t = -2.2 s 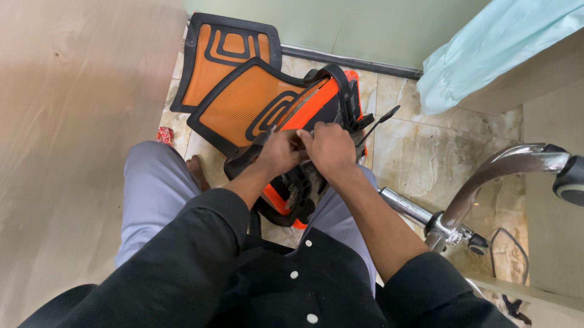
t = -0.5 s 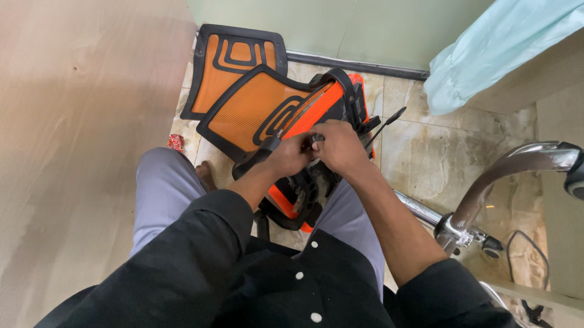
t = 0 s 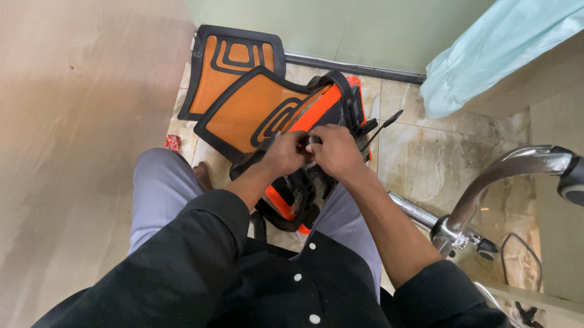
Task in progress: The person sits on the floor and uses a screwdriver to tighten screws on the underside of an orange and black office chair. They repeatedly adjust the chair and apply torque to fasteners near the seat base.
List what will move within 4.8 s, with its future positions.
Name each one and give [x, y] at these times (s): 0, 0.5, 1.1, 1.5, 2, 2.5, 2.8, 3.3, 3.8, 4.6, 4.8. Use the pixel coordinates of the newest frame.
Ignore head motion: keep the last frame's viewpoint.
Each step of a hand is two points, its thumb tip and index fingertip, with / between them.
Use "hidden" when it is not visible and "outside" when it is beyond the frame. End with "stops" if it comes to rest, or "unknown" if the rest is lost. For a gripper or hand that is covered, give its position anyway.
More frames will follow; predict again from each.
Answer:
right hand: [307, 147]/[310, 134] [303, 144]/[313, 136] [306, 144]/[320, 140] [309, 143]/[321, 142] [306, 143]/[318, 140] [304, 144]/[307, 128] [309, 144]/[326, 142] [305, 140]/[325, 146] [301, 144]/[318, 145] [303, 150]/[304, 138] [304, 152]/[318, 145]

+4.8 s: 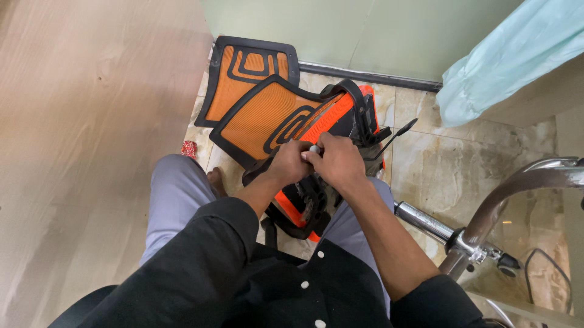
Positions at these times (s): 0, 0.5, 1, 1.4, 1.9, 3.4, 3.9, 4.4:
right hand: [309, 158]/[322, 151] [310, 154]/[315, 138] [315, 157]/[316, 144] [314, 156]/[317, 141] [314, 161]/[318, 151] [313, 158]/[321, 152] [308, 158]/[324, 156] [311, 163]/[318, 151]

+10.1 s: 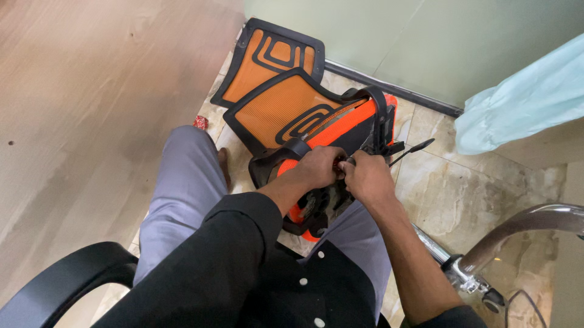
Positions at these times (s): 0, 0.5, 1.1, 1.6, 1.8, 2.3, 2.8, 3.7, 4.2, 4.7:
small screwdriver with dark handle: [349, 161] [347, 162] [348, 164] [346, 161] [346, 161] [346, 160] [344, 161] [341, 163] [335, 161] [334, 161]
left hand: [342, 170]/[344, 159] [341, 170]/[343, 160] [341, 172]/[342, 162] [338, 170]/[340, 159] [338, 172]/[338, 160] [341, 172]/[339, 159] [340, 174]/[339, 161] [335, 171]/[335, 157] [325, 168]/[331, 159] [326, 169]/[332, 158]
right hand: [343, 164]/[353, 171] [343, 164]/[353, 165] [341, 169]/[349, 166] [336, 167]/[341, 151] [339, 162]/[349, 163] [339, 161]/[347, 160] [337, 163]/[346, 165] [333, 167]/[337, 152] [324, 158]/[340, 160] [329, 162]/[342, 154]

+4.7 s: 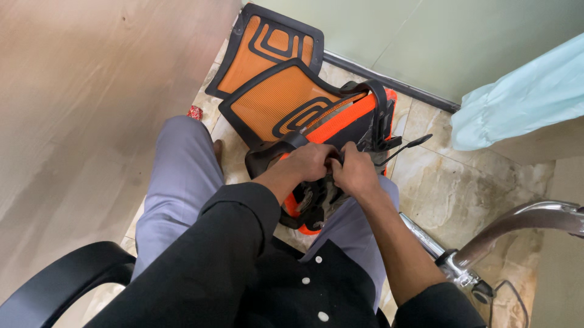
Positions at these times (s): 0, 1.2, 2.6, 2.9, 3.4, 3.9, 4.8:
small screwdriver with dark handle: [337, 159] [350, 164] [351, 160] [347, 156] [344, 160] [336, 168] [316, 174]
left hand: [328, 167]/[335, 156] [335, 172]/[341, 156] [340, 165]/[345, 151] [337, 165]/[339, 149] [332, 163]/[338, 155] [329, 182]/[330, 165] [311, 182]/[310, 167]
right hand: [331, 160]/[345, 152] [343, 168]/[347, 156] [344, 164]/[351, 149] [340, 162]/[344, 144] [336, 161]/[345, 160] [331, 175]/[340, 169] [324, 190]/[325, 175]

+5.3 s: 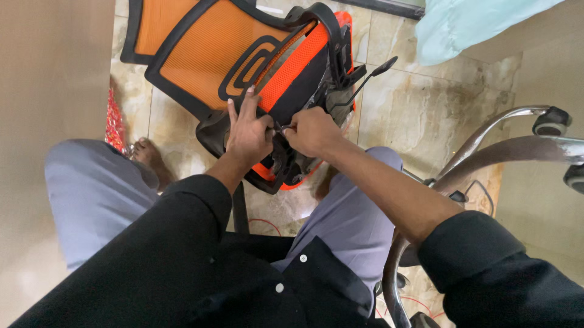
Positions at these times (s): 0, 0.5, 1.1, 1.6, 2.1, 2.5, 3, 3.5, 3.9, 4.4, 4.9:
small screwdriver with dark handle: [285, 128] [282, 140] [277, 136] [274, 136] [274, 136] [274, 136] [278, 135] [276, 132] [272, 133] stops
right hand: [286, 131]/[293, 130] [303, 159]/[301, 147] [295, 152]/[288, 137] [294, 160]/[286, 143] [287, 154]/[289, 145] [287, 153]/[281, 140] [293, 150]/[279, 134] [293, 152]/[275, 135] [281, 149]/[287, 141] [282, 147]/[278, 137] [280, 143]/[286, 142]

